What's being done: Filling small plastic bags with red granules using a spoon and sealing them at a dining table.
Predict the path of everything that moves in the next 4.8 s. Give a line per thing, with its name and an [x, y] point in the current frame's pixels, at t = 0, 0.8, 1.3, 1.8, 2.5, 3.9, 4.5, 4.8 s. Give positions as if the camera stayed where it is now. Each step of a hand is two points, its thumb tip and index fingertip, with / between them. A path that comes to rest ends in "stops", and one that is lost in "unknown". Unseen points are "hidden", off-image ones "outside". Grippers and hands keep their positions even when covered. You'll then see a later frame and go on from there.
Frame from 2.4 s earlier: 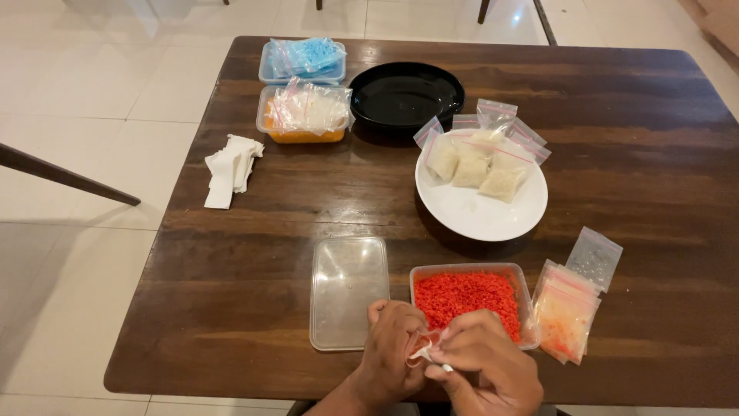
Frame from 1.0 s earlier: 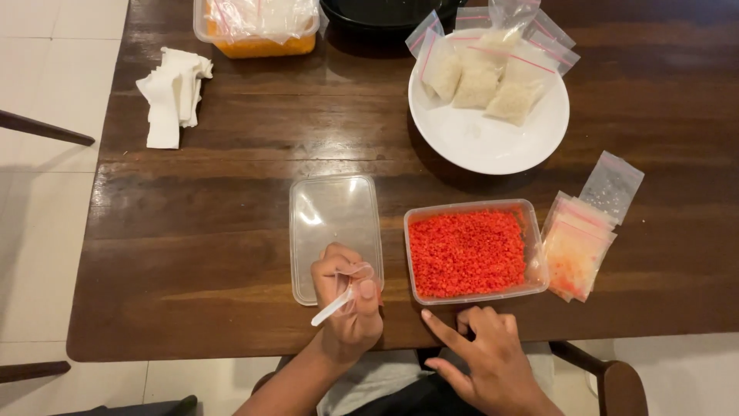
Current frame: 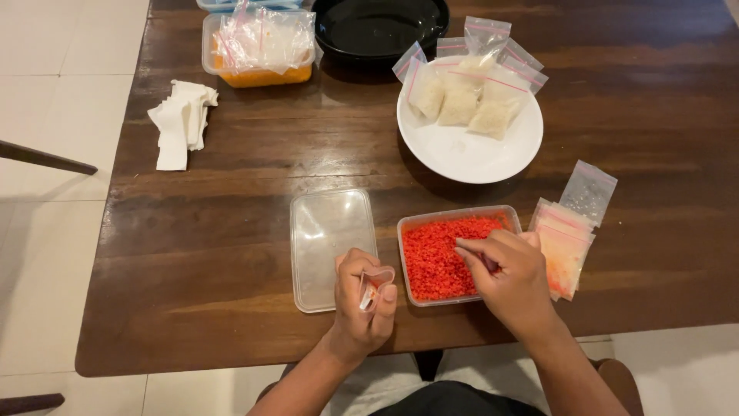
white plastic spoon: [368, 296] [394, 314] [427, 305] [529, 261] [482, 266] [499, 266] [480, 299] [466, 308]
small clear zip bag with red granules: [374, 287] [395, 296] [399, 294] [396, 300] [397, 300] [404, 299] [404, 302] [409, 305]
left hand: [389, 287]/[379, 276] [418, 302]/[385, 283] [420, 300]/[391, 283] [424, 307]/[389, 282] [427, 315]/[389, 279] [439, 320]/[395, 285] [442, 323]/[398, 288] [443, 327]/[399, 284]
right hand: [460, 248]/[458, 248] [474, 285]/[468, 271] [461, 348]/[441, 324] [622, 264]/[587, 273] [546, 279]/[521, 280] [569, 281]/[544, 279] [585, 322]/[546, 314] [562, 334]/[531, 313]

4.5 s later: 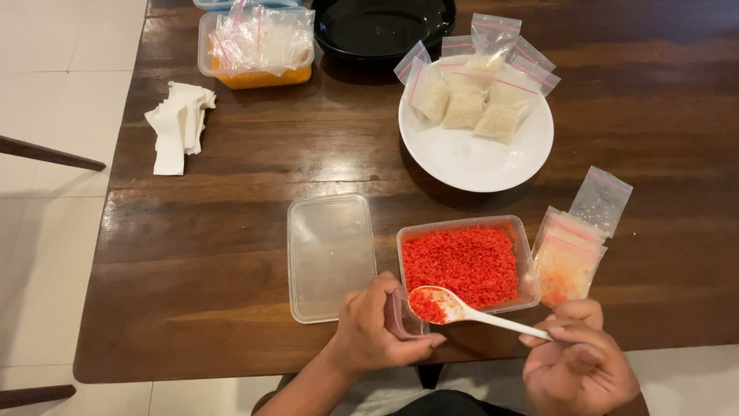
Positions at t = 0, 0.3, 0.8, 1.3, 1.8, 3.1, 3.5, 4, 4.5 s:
white plastic spoon: [483, 317] [467, 329] [416, 338] [411, 339] [415, 330] [520, 286] [489, 286] [483, 280] [491, 277]
left hand: [443, 339]/[398, 302] [443, 344]/[398, 298] [445, 358]/[404, 301] [441, 347]/[407, 305] [442, 346]/[407, 307] [442, 336]/[399, 304] stops
right hand: [594, 350]/[553, 335] [569, 364]/[537, 337] [436, 354]/[418, 328] [426, 357]/[416, 335] [426, 351]/[415, 328] [600, 263]/[581, 271] [549, 256]/[535, 265] [550, 261]/[531, 268] [557, 268]/[538, 274]

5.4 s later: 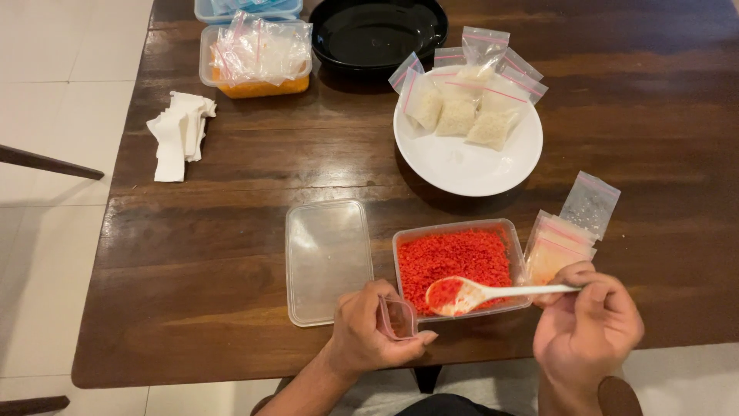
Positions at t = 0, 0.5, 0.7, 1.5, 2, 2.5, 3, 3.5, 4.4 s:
white plastic spoon: [502, 292] [462, 317] [448, 335] [399, 338] [397, 337] [396, 336] [400, 333] [406, 328] [408, 328]
left hand: [436, 337]/[394, 308] [437, 337]/[395, 302] [438, 336]/[396, 304] [421, 335]/[393, 317] [430, 350]/[399, 313] [430, 342]/[399, 308] [424, 333]/[400, 312] stops
right hand: [590, 281]/[568, 286] [557, 329]/[530, 317] [515, 364]/[493, 344] [399, 367]/[392, 360] [403, 366]/[399, 353] [414, 362]/[400, 341] [415, 359]/[404, 340] [416, 353]/[415, 333] [421, 350]/[408, 342]

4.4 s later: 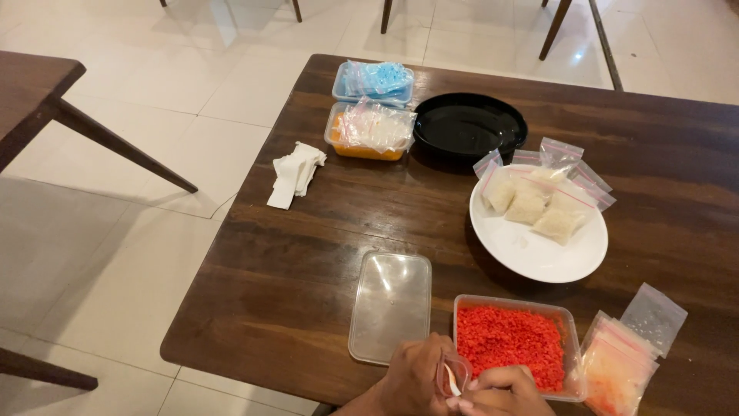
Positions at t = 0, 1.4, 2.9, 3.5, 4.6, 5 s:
white plastic spoon: [454, 387] [469, 390] [593, 382] [584, 371] [562, 374] [534, 382]
right hand: [463, 414]/[453, 401] [491, 414]/[486, 396] [649, 391]/[623, 389] [644, 383]/[619, 380] [666, 396]/[631, 392] [613, 403]/[583, 398]

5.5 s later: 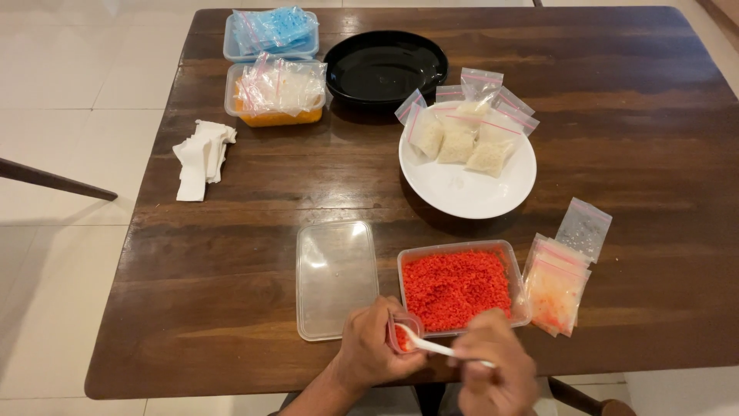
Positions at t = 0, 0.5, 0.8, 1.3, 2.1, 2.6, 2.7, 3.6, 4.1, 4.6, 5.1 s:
white plastic spoon: [436, 348] [408, 346] [408, 344] [409, 344] [417, 342] [418, 337] [418, 342] [420, 337] stops
right hand: [482, 371]/[460, 357] [429, 365]/[408, 348] [430, 365]/[406, 350] [429, 359]/[411, 346] [426, 353]/[422, 337] [431, 343]/[422, 326] [424, 347]/[427, 332] [425, 340]/[428, 327] [428, 339]/[431, 329] [425, 343]/[438, 334] [426, 339]/[437, 327]

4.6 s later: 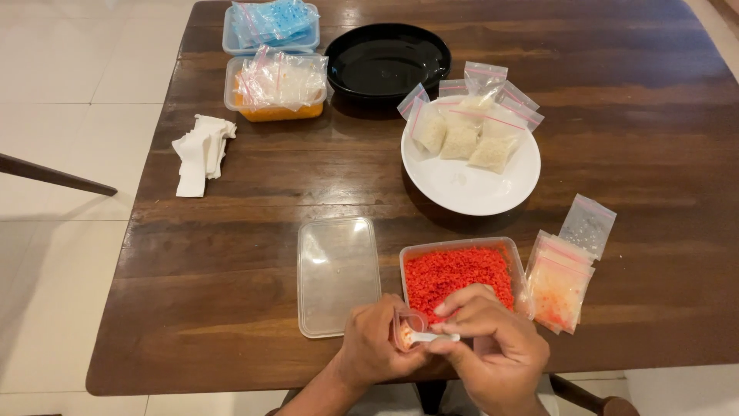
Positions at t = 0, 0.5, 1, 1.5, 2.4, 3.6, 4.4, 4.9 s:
white plastic spoon: [425, 336] [424, 333] [435, 328] [524, 289] [513, 297] [512, 301] [424, 331] [413, 344]
left hand: [442, 345]/[409, 322] [437, 340]/[406, 323] [440, 342]/[408, 322] [439, 338]/[408, 326] [437, 336]/[403, 324] [438, 336]/[404, 320] [436, 335]/[404, 318] [425, 332]/[406, 323]
right hand: [428, 340]/[442, 331] [429, 336]/[441, 324] [455, 329]/[456, 319] [591, 278]/[582, 276] [578, 294]/[564, 276] [595, 290]/[576, 269] [452, 345]/[451, 331] [428, 362]/[416, 357]

